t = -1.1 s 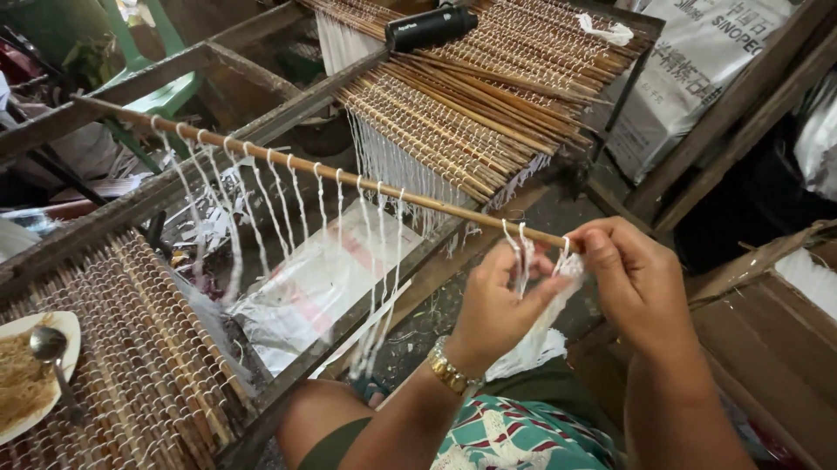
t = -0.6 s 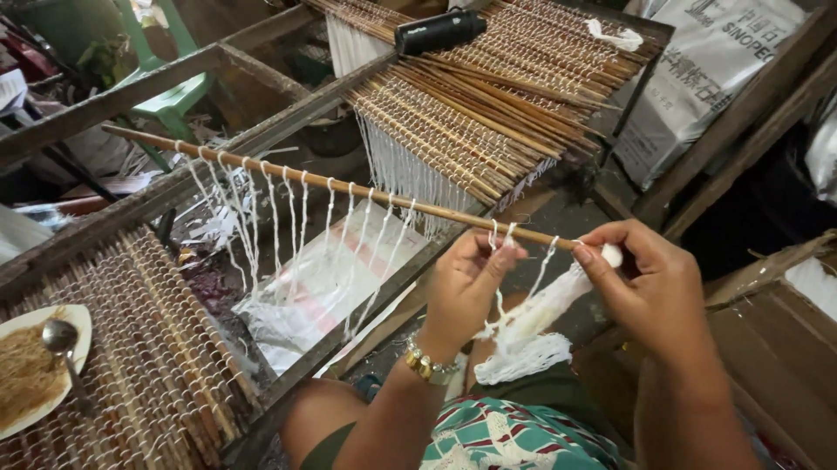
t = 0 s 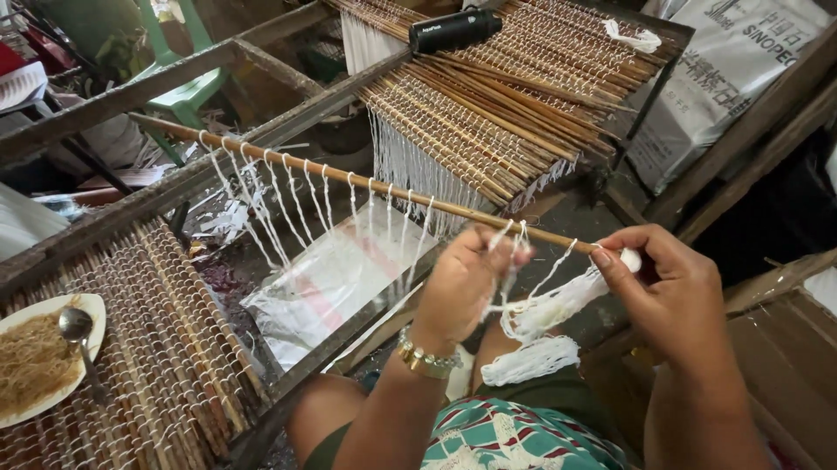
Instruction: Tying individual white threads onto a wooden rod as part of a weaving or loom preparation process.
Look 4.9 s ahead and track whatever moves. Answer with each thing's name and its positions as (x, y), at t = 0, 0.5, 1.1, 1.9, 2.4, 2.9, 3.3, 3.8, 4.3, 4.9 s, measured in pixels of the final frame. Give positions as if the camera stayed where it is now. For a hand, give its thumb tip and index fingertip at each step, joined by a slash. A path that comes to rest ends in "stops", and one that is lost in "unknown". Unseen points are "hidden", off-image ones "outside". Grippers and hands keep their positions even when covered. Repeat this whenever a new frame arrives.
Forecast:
wooden rod with white threads: (364, 181) (359, 174) (438, 112) (341, 177) (338, 174) (343, 190) (331, 183) (296, 215) (267, 228) (268, 220)
knotted bundle of white threads: (569, 295) (563, 298) (621, 266) (559, 297) (569, 287) (556, 294) (551, 295) (540, 307) hidden hidden
left hand: (505, 248)/(512, 253) (447, 229)/(462, 239) (422, 276)/(443, 300) (542, 244)/(555, 246) (570, 271)/(571, 267) (523, 253)/(534, 248) (533, 256)/(540, 267) (501, 256)/(516, 253) (375, 238)/(397, 232) (435, 247)/(456, 241)
right hand: (599, 254)/(604, 255) (579, 253)/(581, 249) (659, 166)/(674, 163) (603, 241)/(594, 233) (595, 245)/(584, 234) (600, 255)/(569, 237) (573, 255)/(570, 241) (557, 273)/(554, 263) (715, 280)/(706, 264) (558, 238)/(548, 214)

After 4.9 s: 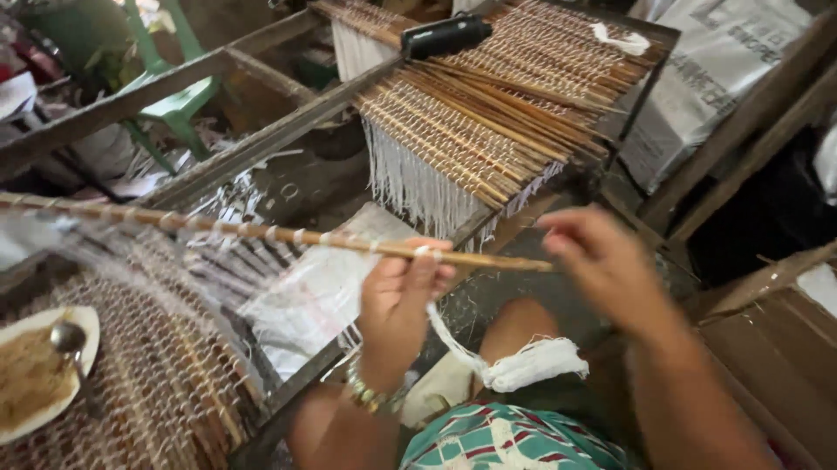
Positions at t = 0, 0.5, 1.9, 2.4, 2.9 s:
wooden rod with white threads: (262, 231) (228, 196) (220, 218) (260, 114) (275, 157)
left hand: (429, 254)/(450, 248) (487, 264)/(493, 262) (440, 245)/(449, 270) (415, 294)/(431, 318) (418, 359)/(427, 366)
right hand: (552, 242)/(541, 219) (523, 254)/(502, 227) (507, 246)/(495, 231) (496, 143)/(476, 128) (407, 169)/(392, 164)

